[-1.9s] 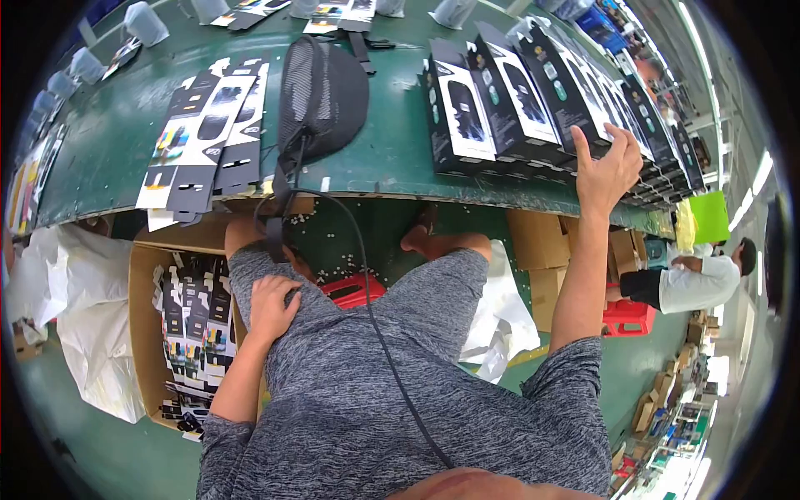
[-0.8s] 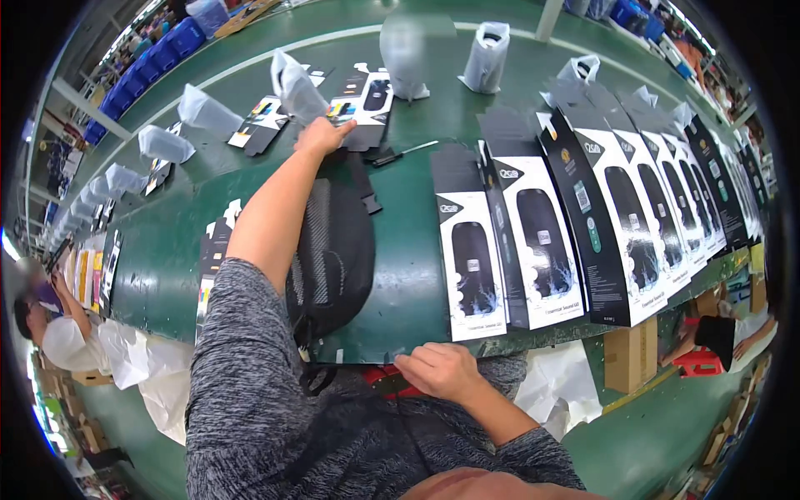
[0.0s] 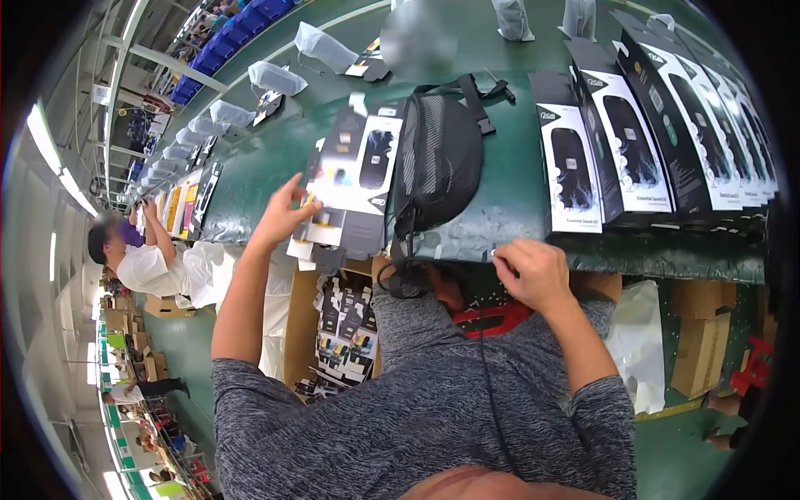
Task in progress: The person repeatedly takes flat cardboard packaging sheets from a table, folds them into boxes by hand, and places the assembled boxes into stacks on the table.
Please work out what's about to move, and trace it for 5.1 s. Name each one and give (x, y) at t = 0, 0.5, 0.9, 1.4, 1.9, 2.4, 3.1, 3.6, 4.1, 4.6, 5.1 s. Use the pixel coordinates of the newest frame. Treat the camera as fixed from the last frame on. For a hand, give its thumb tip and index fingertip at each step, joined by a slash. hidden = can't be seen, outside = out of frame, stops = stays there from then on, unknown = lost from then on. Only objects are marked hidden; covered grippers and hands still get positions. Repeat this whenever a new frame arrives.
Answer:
black-and-white speaker carton: (369, 60) (369, 60) (396, 49) (282, 150) (401, 286) (338, 366) (411, 350) (409, 366) (405, 376) (413, 385) (385, 410)
left hand: (317, 205)/(302, 177) (351, 95)/(337, 89) (372, 55)/(370, 57) (232, 186)/(227, 176) (339, 370)/(334, 357) (316, 356)/(365, 304) (410, 415)/(411, 298) (403, 407)/(358, 310) (402, 411)/(384, 365) (429, 403)/(433, 385) (401, 419)/(404, 392)
right hand: (501, 260)/(505, 258) (489, 247)/(496, 246) (490, 243)/(497, 244) (482, 253)/(489, 251) (391, 348)/(394, 331) (395, 385)/(401, 362) (414, 393)/(400, 366) (422, 389)/(436, 315) (423, 409)/(425, 393) (418, 433)/(414, 402) (386, 437)/(401, 405)

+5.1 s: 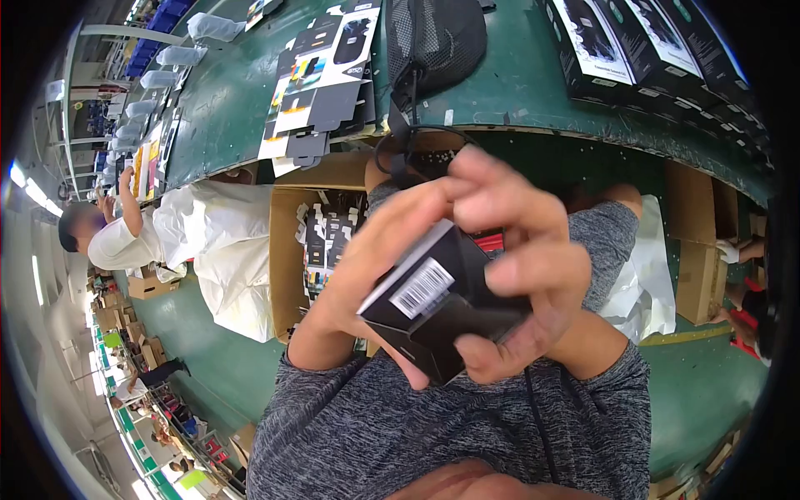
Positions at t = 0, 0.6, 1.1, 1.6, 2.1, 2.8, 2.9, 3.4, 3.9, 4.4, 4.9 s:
black-and-white speaker carton: (325, 77) (325, 77) (325, 77) (325, 77) (325, 77) (325, 77) (325, 77) (313, 50) (422, 125) (374, 186) (444, 164)
black-and-white speaker carton: (438, 300) (426, 281) (424, 190) (597, 20) (597, 2) stops
left hand: (454, 322)/(460, 266) (476, 330)/(438, 230) (470, 387)/(392, 5) (607, 91)/(661, 47) (628, 65)/(666, 22) outside (326, 20)/(302, 11) (302, 54)/(286, 61) (395, 227)/(383, 202) (283, 284)/(415, 116) (427, 282)/(418, 154)
right hand: (442, 354)/(488, 263) (475, 284)/(417, 182) (594, 221)/(601, 202) (619, 206)/(619, 203) (618, 202)/(617, 200) (621, 206)/(620, 203) (620, 206)/(620, 204) (610, 202)/(611, 201) (468, 194)/(467, 143) (438, 218)/(427, 198) (466, 239)/(485, 174)

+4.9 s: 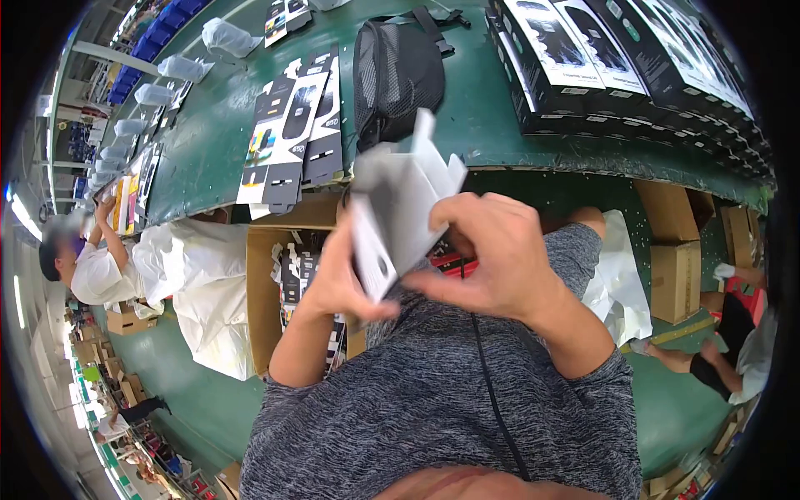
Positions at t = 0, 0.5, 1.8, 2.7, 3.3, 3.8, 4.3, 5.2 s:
black-and-white speaker carton: (400, 212) (378, 256) (397, 289) (394, 312) (411, 297) (481, 243) (631, 51) (607, 14)
left hand: (393, 313)/(382, 201) (363, 325)/(338, 170) (256, 330)/(279, 239) (397, 315)/(384, 246) (426, 349)/(391, 221) (488, 220)/(488, 60) (604, 62)/(674, 32) (677, 421)/(706, 426)
right hand: (421, 274)/(432, 221) (403, 321)/(388, 213) (445, 368)/(417, 325) (397, 314)/(380, 256) (423, 303)/(401, 245) (552, 236)/(556, 213) (579, 233)/(579, 230) (570, 232)/(571, 227)

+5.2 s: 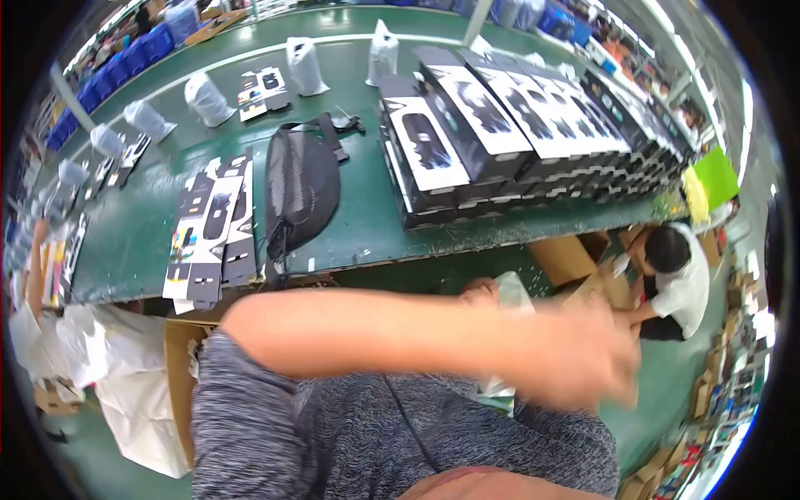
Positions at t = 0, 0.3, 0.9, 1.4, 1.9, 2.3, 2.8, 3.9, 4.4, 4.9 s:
black-and-white speaker carton: (262, 92) (262, 92) (262, 92) (278, 90) (264, 68) (283, 208) (265, 331) (323, 298) (310, 312) (324, 305)
left hand: (584, 406)/(617, 398) outside (277, 107)/(279, 102) (263, 102)/(260, 99) (226, 76)/(229, 53) (243, 346)/(233, 330) (206, 415)/(259, 278) (339, 383)/(322, 265) (327, 374)/(274, 239) (356, 352)/(338, 281)
right hand: (462, 302)/(462, 298) (457, 315)/(455, 309) (431, 286)/(435, 278) (430, 280)/(433, 275) (432, 283)/(433, 281) (430, 334)/(414, 295) (332, 350)/(313, 314) (330, 341)/(325, 282) (355, 364)/(330, 263) (360, 351)/(344, 288)

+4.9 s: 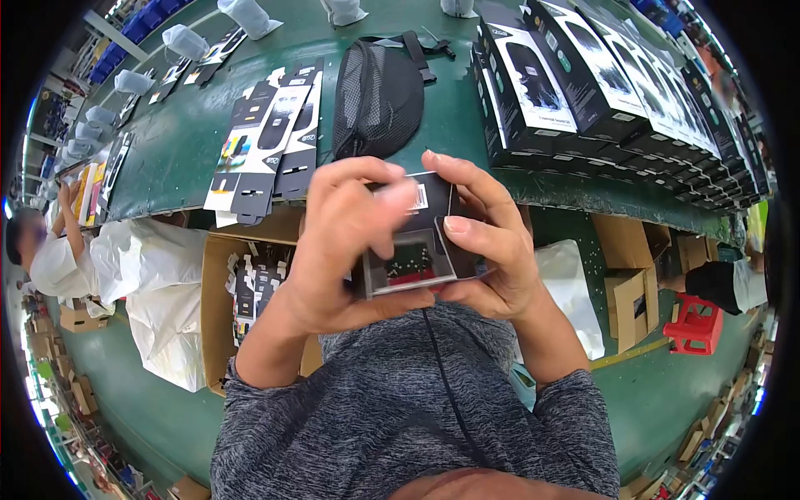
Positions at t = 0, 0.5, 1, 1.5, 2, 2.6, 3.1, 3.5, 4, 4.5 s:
black-and-white speaker carton: (410, 237) (427, 253) (429, 324) (398, 288) (399, 274) (360, 327) (349, 291) (548, 73) (552, 49) (552, 49)
left hand: (430, 302)/(438, 208) (430, 295)/(442, 275) (408, 278)/(424, 198) (390, 268)/(414, 203) (420, 343)/(409, 204) (373, 404)/(330, 271) (390, 426)/(324, 142) (538, 113)/(623, 80) outside (261, 132)/(232, 135)
right hand: (437, 304)/(441, 219) (435, 320)/(429, 274) (436, 354)/(482, 272) (418, 284)/(393, 199) (421, 273)/(394, 213) (413, 339)/(353, 264) (468, 300)/(472, 255) (523, 257)/(527, 252) (529, 255)/(531, 254) (530, 250)/(531, 249)

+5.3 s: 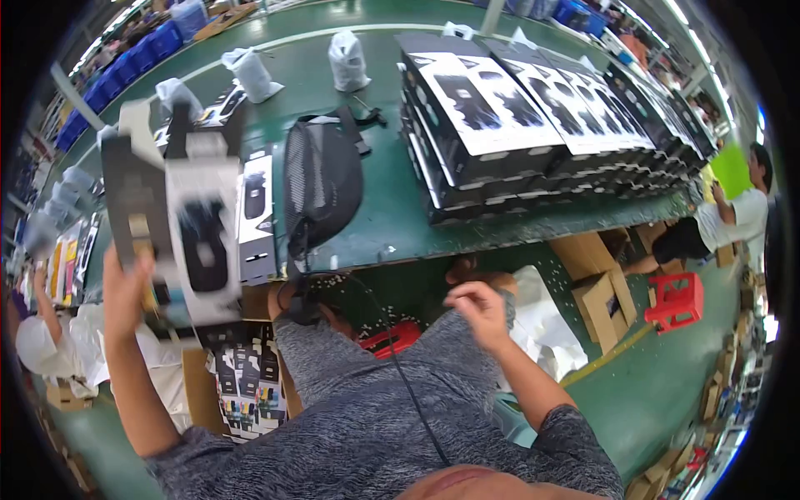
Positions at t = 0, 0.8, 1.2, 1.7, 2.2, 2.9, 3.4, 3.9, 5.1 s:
black-and-white speaker carton: (181, 225) (341, 341) (382, 323) (391, 326) (387, 336) (383, 342) (384, 339) (357, 300) (381, 311)
left hand: (148, 257)/(140, 228) (346, 410)/(324, 280) (366, 392)/(354, 275) (383, 398)/(334, 262) (389, 336)/(336, 260) (350, 435)/(353, 270) (370, 408)/(387, 288) (339, 360)/(315, 243) (393, 364)/(407, 306)
right hand: (455, 302)/(452, 293) (348, 342)/(355, 287) (363, 346)/(379, 280) (366, 368)/(377, 314) (377, 379)/(376, 332) (372, 379)/(378, 343) (392, 370)/(388, 349) (370, 358)/(384, 253) (415, 350)/(393, 295)

